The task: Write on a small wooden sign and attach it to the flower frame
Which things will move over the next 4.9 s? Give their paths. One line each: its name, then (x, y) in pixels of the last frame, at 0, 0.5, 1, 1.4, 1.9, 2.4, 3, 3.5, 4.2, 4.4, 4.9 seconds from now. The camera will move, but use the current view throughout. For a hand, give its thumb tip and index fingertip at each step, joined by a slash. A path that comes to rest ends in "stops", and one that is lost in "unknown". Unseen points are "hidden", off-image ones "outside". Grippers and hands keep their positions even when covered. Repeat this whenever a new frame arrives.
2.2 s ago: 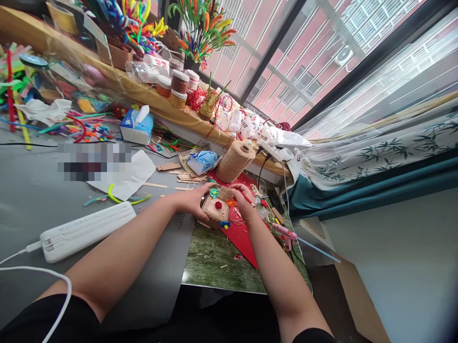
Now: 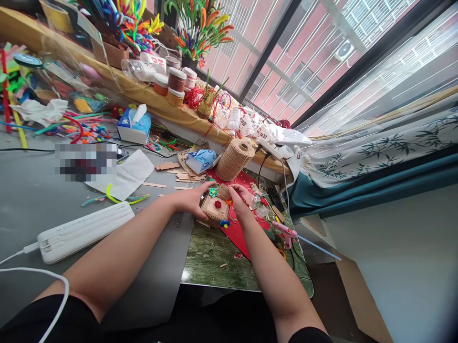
twine-wrapped flower frame: (216, 207) (217, 207) (216, 207) (217, 207) (217, 207) (217, 206) (225, 204) stops
red pencil: (242, 198) (243, 200) (242, 202) (244, 204) (244, 208) (248, 222) (259, 256) (258, 255) (235, 236) stops
left hand: (206, 221)/(217, 182) (206, 221)/(216, 182) (207, 221)/(217, 182) (207, 221)/(217, 181) (206, 221)/(216, 181) (206, 220)/(215, 181) (218, 218)/(220, 181) (211, 184)/(208, 181) (246, 186)/(236, 186) stops
right hand: (231, 187)/(229, 188) (231, 189)/(230, 188) (231, 190)/(231, 190) (235, 190)/(233, 189) (234, 191)/(235, 191) (243, 206)/(242, 204) (252, 234)/(251, 232) (253, 235)/(256, 232) (229, 224)/(237, 216) stops

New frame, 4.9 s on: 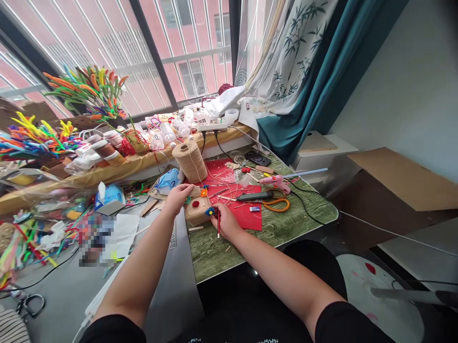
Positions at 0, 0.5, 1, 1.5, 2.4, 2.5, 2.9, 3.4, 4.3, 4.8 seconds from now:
left hand: (196, 185)/(197, 188) (196, 185)/(197, 186) (194, 189)/(194, 190) (187, 190)/(188, 186) (194, 220)/(180, 197) (194, 219)/(180, 197) (182, 204)/(178, 194) (198, 192)/(195, 194) stops

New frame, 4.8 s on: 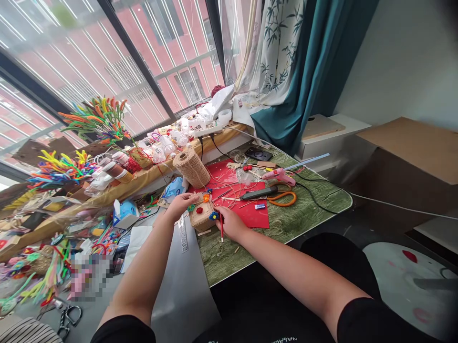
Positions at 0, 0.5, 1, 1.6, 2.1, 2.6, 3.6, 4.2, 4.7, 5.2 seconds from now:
twine-wrapped flower frame: (202, 214) (204, 215) (201, 216) (201, 211) (204, 222) (187, 212) (195, 215) stops
red pencil: (222, 229) (227, 225) (229, 222) (232, 220) (239, 230) (246, 232) (241, 224) (229, 199) (220, 198) (220, 198)
short wooden craft stick: (205, 232) (205, 232) (205, 232) (205, 232) (205, 232) (205, 232) (205, 232) (206, 235) (216, 234) (240, 222)
left hand: (200, 198)/(200, 198) (180, 223)/(180, 224) (203, 233)/(186, 205) (193, 217)/(196, 209) (209, 239)/(190, 222) (196, 224)/(177, 213) (160, 227)/(158, 222) (199, 243)/(198, 242) (216, 240)/(216, 240) (233, 224)/(231, 224)
right hand: (217, 222)/(213, 209) (222, 218)/(216, 207) (218, 219)/(216, 210) (216, 216)/(216, 208) (236, 218)/(228, 211) (248, 220)/(241, 211) (248, 217)/(244, 209) (239, 201)/(242, 201) (274, 206)/(266, 199) (285, 201)/(281, 193)

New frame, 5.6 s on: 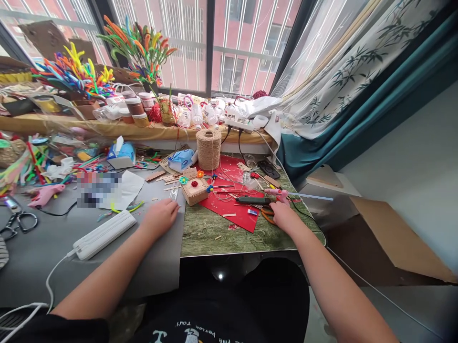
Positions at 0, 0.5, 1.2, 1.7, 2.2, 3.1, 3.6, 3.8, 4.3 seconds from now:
orange-handled scissors: (266, 213) (270, 214) (275, 235) (265, 220) (266, 222) (274, 230) (258, 218) (248, 205) (226, 219)
short wooden craft stick: (229, 215) (229, 215) (229, 215) (229, 215) (229, 215) (232, 217) (236, 210) (233, 205) (229, 205)
left hand: (180, 207)/(178, 211) (191, 200)/(177, 176) (191, 197)/(180, 169) (193, 201)/(181, 173) (195, 195)/(182, 171) (229, 217)/(229, 218) (236, 214)/(229, 219) (232, 208)/(226, 214) (228, 206)/(225, 215)
right hand: (276, 217)/(271, 209) (273, 222)/(278, 219) (273, 245)/(275, 245) (267, 229)/(269, 227) (267, 229)/(270, 227) (268, 235)/(272, 232) (258, 226)/(255, 228) (257, 212)/(247, 215) (228, 232)/(223, 236)

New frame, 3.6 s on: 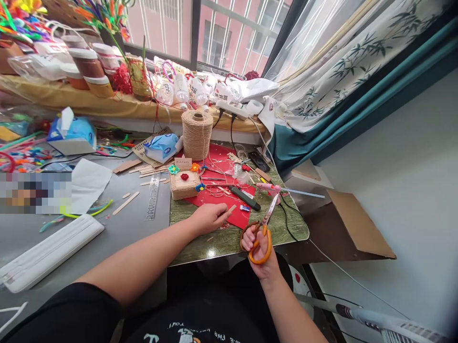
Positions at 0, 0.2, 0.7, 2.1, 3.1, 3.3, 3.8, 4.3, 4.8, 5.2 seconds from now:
orange-handled scissors: (264, 227) (256, 214) (230, 231) (226, 237) (226, 237) (226, 235) (233, 235) (231, 235) (232, 235) (236, 233)
left hand: (231, 214)/(223, 219) (227, 208)/(220, 215) (223, 207)/(219, 217) (225, 217)/(220, 226) stops
right hand: (257, 230)/(253, 230) (257, 215)/(244, 216) (225, 239)/(218, 241) (220, 245)/(212, 242) (217, 242)/(213, 240) (217, 241)/(214, 243) (229, 248)/(223, 240) (224, 245)/(221, 237) (223, 241)/(222, 240) (231, 241)/(227, 241)

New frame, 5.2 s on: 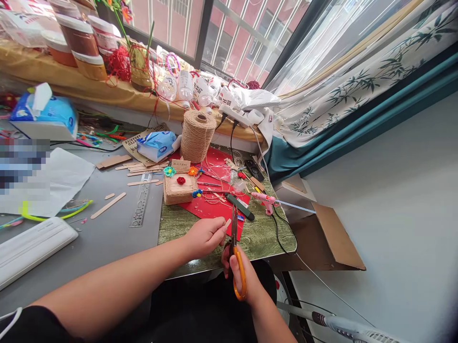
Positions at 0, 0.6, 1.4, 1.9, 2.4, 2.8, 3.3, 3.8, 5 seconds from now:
orange-handled scissors: (234, 247) (233, 248) (233, 246) (260, 237) (253, 241) (256, 239) (237, 243) (228, 252) (228, 249)
short wooden craft stick: (228, 223) (228, 224) (227, 223) (234, 239) (235, 245) (231, 233) (228, 223) (225, 221) (224, 219)
left hand: (227, 229)/(222, 240) (228, 229)/(221, 240) (229, 228)/(220, 237) (234, 243)/(223, 250) (235, 246)/(224, 252) (238, 239)/(232, 243) (226, 217)/(217, 231) (222, 216)/(215, 232) (222, 216)/(220, 234)
right hand: (229, 255)/(223, 255) (230, 261)/(224, 259) (226, 252)/(228, 261) (245, 239)/(244, 241) (239, 241)/(241, 246) (241, 233)/(242, 240) (238, 244)/(223, 250) (224, 261)/(214, 262) (222, 258)/(216, 257)

